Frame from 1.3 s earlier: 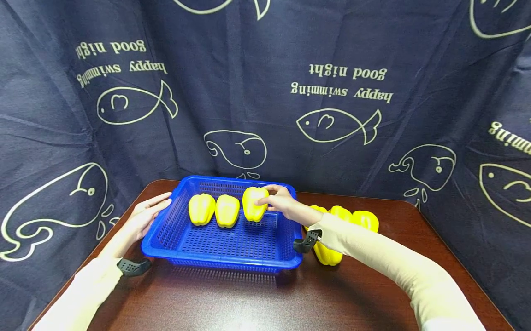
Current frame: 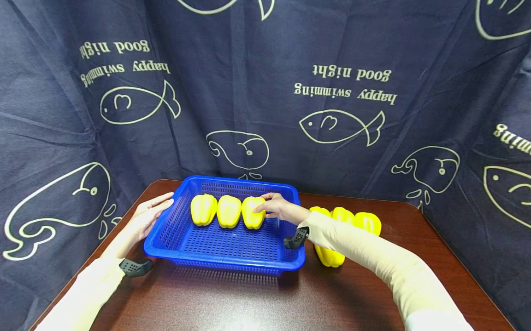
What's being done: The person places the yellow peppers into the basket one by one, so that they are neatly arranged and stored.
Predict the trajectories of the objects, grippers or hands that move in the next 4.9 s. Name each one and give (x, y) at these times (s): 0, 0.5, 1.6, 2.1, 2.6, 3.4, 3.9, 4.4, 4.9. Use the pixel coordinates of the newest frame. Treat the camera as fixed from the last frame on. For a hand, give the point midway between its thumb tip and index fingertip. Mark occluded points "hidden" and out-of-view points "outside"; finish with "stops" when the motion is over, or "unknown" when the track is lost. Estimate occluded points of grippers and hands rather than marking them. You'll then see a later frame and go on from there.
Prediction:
right hand: (256, 206) (258, 207) (279, 187) (304, 187) (330, 191) (363, 204) (372, 214) (377, 218) (374, 221)

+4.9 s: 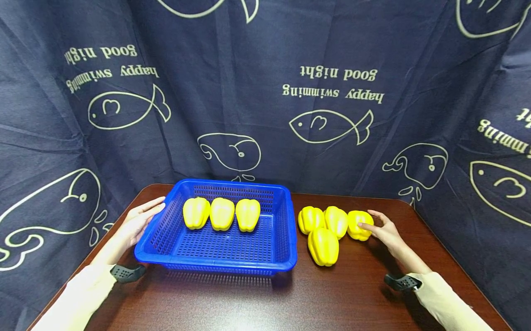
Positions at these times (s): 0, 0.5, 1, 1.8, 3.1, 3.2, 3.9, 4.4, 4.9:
yellow bell pepper: (359, 225) (359, 226) (361, 227) (364, 219) (312, 207) (305, 207) (256, 215) (231, 218) (211, 218)
right hand: (366, 218) (364, 221) (365, 222) (371, 214) (319, 203) (312, 202) (262, 207) (235, 210) (215, 212)

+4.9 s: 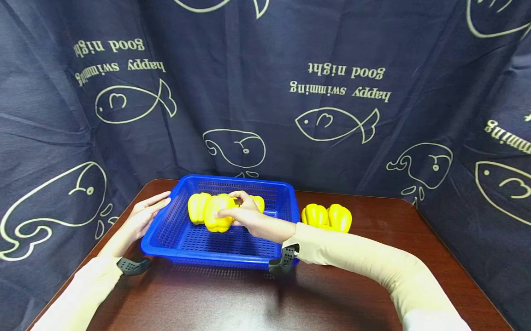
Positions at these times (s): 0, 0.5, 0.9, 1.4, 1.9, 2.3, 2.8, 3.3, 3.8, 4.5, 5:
yellow bell pepper: (219, 213) (205, 222) (199, 229) (197, 230) (193, 231) (188, 234) stops
right hand: (221, 207) (207, 214) (201, 221) (198, 224) (194, 226) (190, 228) (193, 225) (200, 213) (211, 202) (231, 194) (249, 192)

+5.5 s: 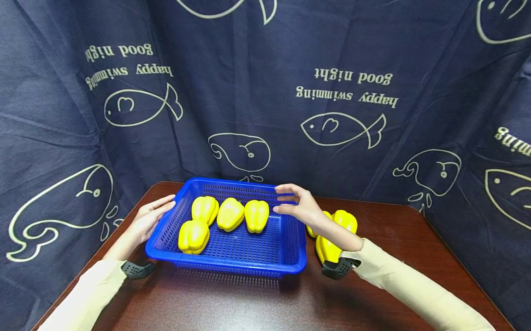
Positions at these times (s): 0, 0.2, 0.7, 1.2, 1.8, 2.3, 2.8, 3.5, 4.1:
right hand: (275, 199) (284, 199) (309, 207) (331, 219) (341, 234) (341, 244) (338, 248) (337, 250) (339, 244)

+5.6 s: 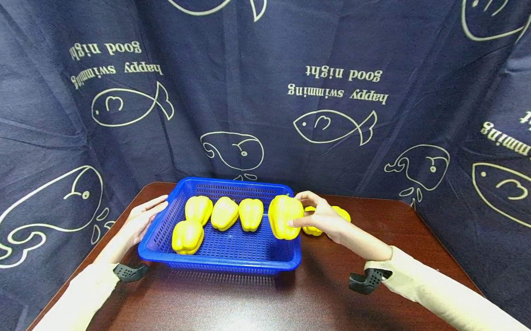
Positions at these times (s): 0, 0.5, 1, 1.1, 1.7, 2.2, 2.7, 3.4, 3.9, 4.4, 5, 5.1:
yellow bell pepper: (285, 217) (259, 215) (241, 223) (239, 225) (226, 236) (220, 239) stops
right hand: (292, 213) (264, 208) (246, 216) (243, 219) (230, 230) (224, 236) (221, 236) (221, 233) (224, 228) (237, 215) (259, 206) (264, 205)

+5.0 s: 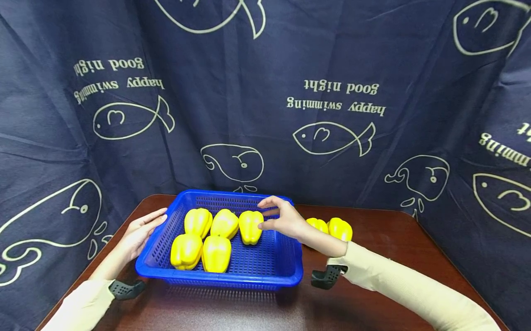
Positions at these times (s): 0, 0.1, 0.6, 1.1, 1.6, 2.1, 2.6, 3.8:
right hand: (259, 218) (264, 216) (287, 210) (310, 207) (329, 210) (344, 217) (358, 220) (343, 227)

